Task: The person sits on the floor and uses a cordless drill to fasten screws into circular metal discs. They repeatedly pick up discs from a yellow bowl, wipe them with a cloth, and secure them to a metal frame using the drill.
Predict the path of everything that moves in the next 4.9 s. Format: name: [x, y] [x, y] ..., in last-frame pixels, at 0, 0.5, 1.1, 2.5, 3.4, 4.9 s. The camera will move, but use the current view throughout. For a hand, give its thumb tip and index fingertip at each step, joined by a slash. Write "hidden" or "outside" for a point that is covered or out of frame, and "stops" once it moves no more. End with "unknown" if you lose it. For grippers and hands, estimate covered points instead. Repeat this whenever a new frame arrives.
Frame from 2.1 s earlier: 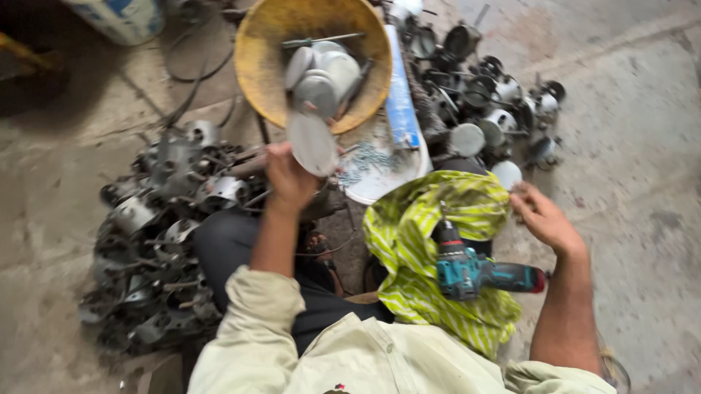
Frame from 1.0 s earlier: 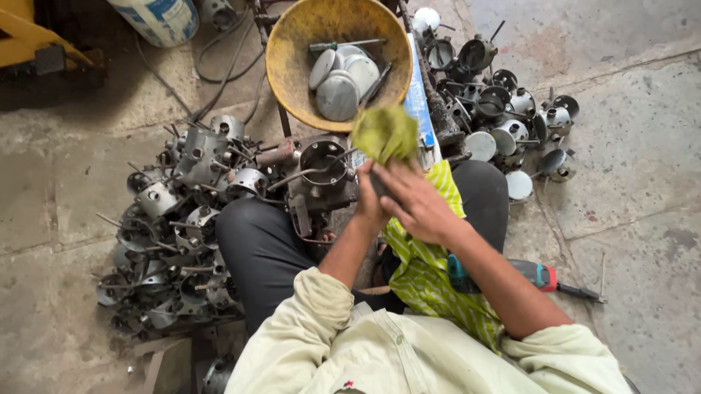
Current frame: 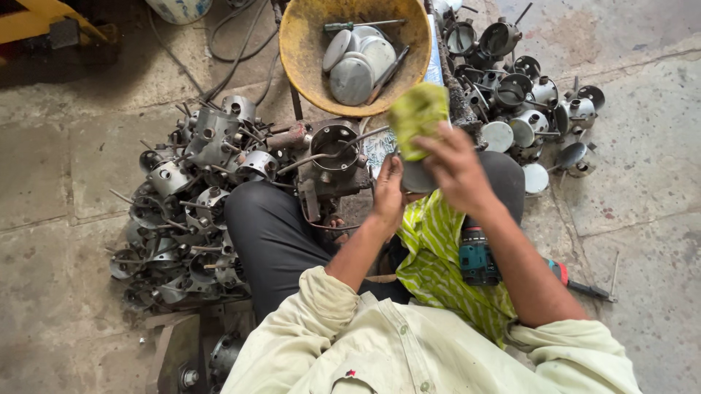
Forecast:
round metal disc: [416, 175] [367, 159] [301, 149] [329, 152] [336, 144] [336, 144]
green striped cloth: [433, 230] [433, 227] [475, 204] stops
teal cordless drill: [482, 259] [482, 259] [482, 259] [482, 259] [489, 249] [448, 268]
left hand: [393, 160]/[401, 149] [347, 150]/[346, 144] [287, 156]/[277, 150] [309, 127]/[310, 125] [453, 223]/[440, 183] [451, 266]/[436, 244]
right hand: [431, 163]/[418, 142] [499, 131]/[503, 137] [400, 147]/[396, 151] [401, 137]/[399, 134] [471, 245]/[493, 226] [451, 254]/[457, 233]

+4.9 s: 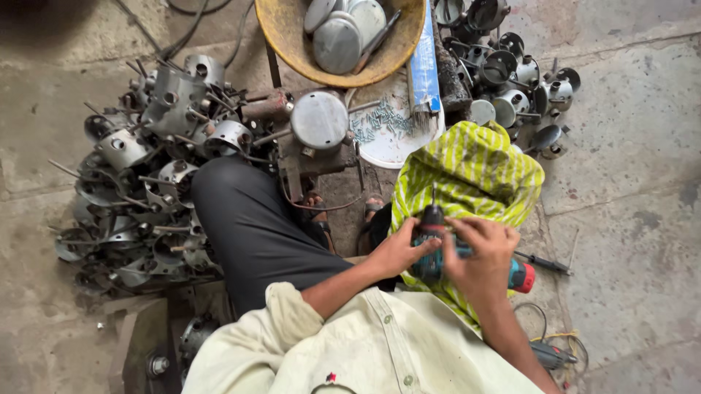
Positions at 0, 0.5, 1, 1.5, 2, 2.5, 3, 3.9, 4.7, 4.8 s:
round metal disc: [320, 119] [320, 119] [320, 119] [320, 119] [320, 119] [320, 119] [326, 116] [342, 132] stops
teal cordless drill: [444, 254] [411, 218] [388, 203] [390, 203] [380, 194] [414, 185] [442, 190] [414, 184] [394, 135] [395, 120]
cylindrical metal housing with rods: [320, 136] [320, 136] [320, 136] [320, 136] [320, 136] [320, 136] [320, 136] [344, 150] stops
small screw: hidden [433, 154] [385, 142] [387, 139] [369, 122] [369, 130] [369, 139] [352, 125] hidden hidden
left hand: [441, 248]/[424, 225] [410, 236]/[397, 190] [382, 223]/[367, 175] [384, 221]/[369, 177] [372, 210]/[354, 167] [394, 208]/[378, 167] [333, 118]/[301, 86] [345, 165]/[322, 104] stops
right hand: [444, 238]/[452, 216] [451, 153]/[449, 146] [393, 133]/[388, 127] [395, 131]/[388, 127] [379, 139]/[375, 112] [398, 184]/[408, 146] [413, 216]/[414, 183] [393, 207]/[402, 173] [400, 161]/[390, 128] [404, 148]/[400, 111]

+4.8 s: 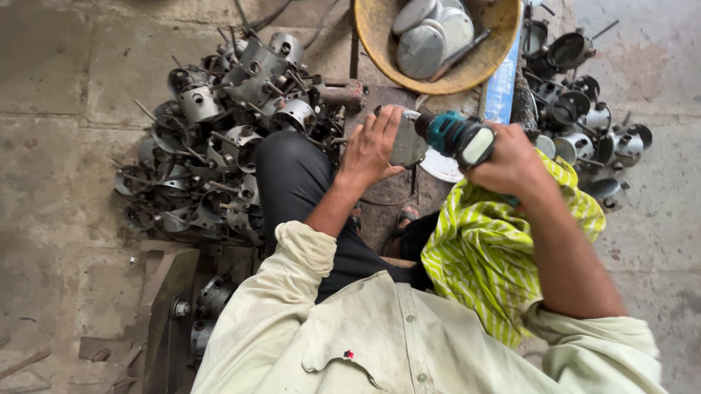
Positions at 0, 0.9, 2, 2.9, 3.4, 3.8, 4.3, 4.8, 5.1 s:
round metal disc: [404, 137] [396, 118] stops
teal cordless drill: [458, 138] [419, 54] [412, 57] [416, 57] [542, 88] [568, 120] [563, 122] [516, 174] [446, 195]
cylindrical metal housing with rods: [402, 154] [393, 133] stops
left hand: [399, 170]/[398, 106] [398, 150]/[382, 92] [396, 153]/[381, 89] [394, 149]/[380, 84] [408, 147]/[398, 78] [455, 152]/[458, 151] [455, 152]/[455, 154] [418, 132]/[420, 126] [380, 130]/[384, 131]
right hand: [467, 167]/[473, 130] [448, 85]/[451, 78] [448, 82]/[450, 76] [440, 89]/[448, 78] [514, 125]/[523, 83] [542, 133]/[541, 115] [536, 138]/[530, 122] [484, 182]/[484, 168] [421, 212]/[420, 182]

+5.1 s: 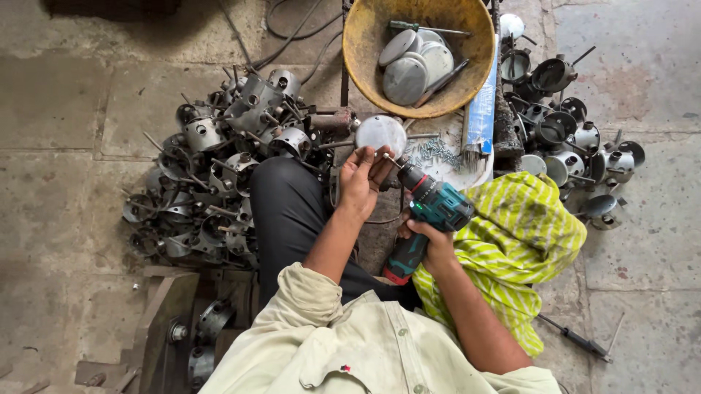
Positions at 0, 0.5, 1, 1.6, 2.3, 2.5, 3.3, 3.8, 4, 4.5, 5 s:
round metal disc: [381, 137] [381, 137] [381, 137] [382, 135] [389, 145] [389, 145] [396, 146] [396, 147] [395, 147] [392, 142] [386, 138]
teal cordless drill: [435, 208] [432, 206] [435, 212] [459, 200] [460, 197] [457, 205] [439, 213] [433, 212] [432, 208] [433, 176] [417, 127]
cylindrical metal housing with rods: [380, 152] [380, 152] [380, 152] [381, 152] [390, 164] [390, 164] [396, 163] [396, 163] [396, 163] [393, 160] [388, 157]
small screw: [387, 156] [382, 156] [387, 159] [419, 140] [415, 145] [408, 150] [400, 168] [398, 170] [397, 171] hidden hidden
left hand: [369, 149]/[373, 150] [376, 149]/[376, 149] [381, 151]/[385, 151] [388, 170]/[369, 99] [379, 179]/[381, 114] [383, 179]/[376, 114] [392, 178]/[384, 132] [397, 177]/[382, 133] [399, 178]/[382, 133] [393, 175]/[390, 132] [394, 170]/[386, 128]
right hand: [411, 225]/[409, 197] [410, 227]/[406, 197] [407, 231]/[411, 204] [436, 215]/[433, 194] [432, 216]/[435, 191] [434, 223]/[438, 205] [432, 232]/[440, 225] [428, 228]/[435, 221] [431, 225]/[436, 215] [446, 201]/[446, 189] [447, 147]/[450, 136]

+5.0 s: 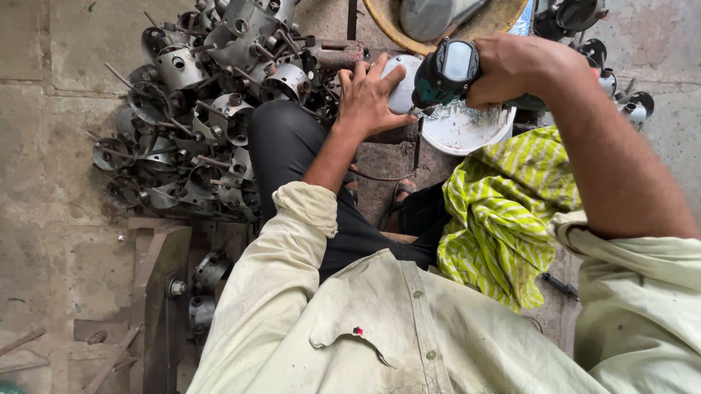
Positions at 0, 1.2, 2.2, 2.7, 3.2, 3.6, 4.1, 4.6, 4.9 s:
teal cordless drill: [447, 74] [445, 77] [442, 78] [456, 48] [457, 40] [464, 29] [454, 15] [464, 23] [464, 20]
left hand: [409, 123]/[403, 72] [399, 108]/[394, 78] [398, 110]/[393, 78] [399, 111]/[392, 77] [403, 113]/[396, 78] stops
right hand: [482, 102]/[486, 88] [475, 99]/[477, 70] [473, 100]/[475, 74] [489, 89]/[480, 44] [467, 72]/[468, 51] [475, 70]/[471, 49] [474, 58]/[465, 30] stops

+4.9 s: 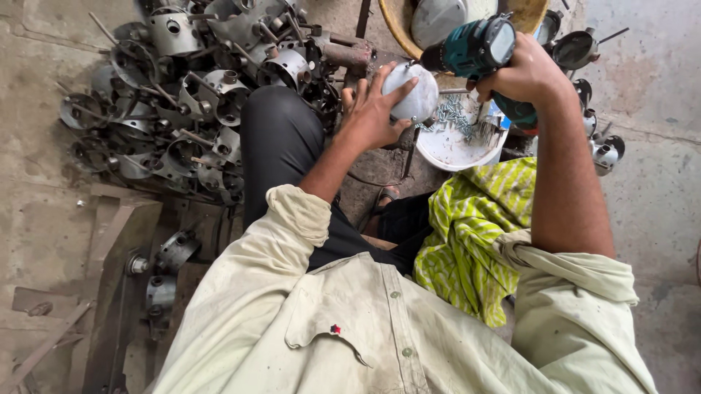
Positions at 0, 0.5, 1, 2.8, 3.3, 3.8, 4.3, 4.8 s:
teal cordless drill: [478, 50] [462, 39] [450, 27] [523, 242] [504, 261] [525, 223] [508, 247] [513, 230]
cylindrical metal housing with rods: hidden hidden hidden hidden hidden [211, 66] [195, 106] [187, 76]
right hand: [482, 93]/[476, 63] [477, 82]/[476, 61] [478, 68]/[473, 44] [511, 255]/[548, 227] [497, 283]/[523, 248] [499, 255]/[525, 223] [506, 253]/[514, 227] [506, 256]/[524, 227]

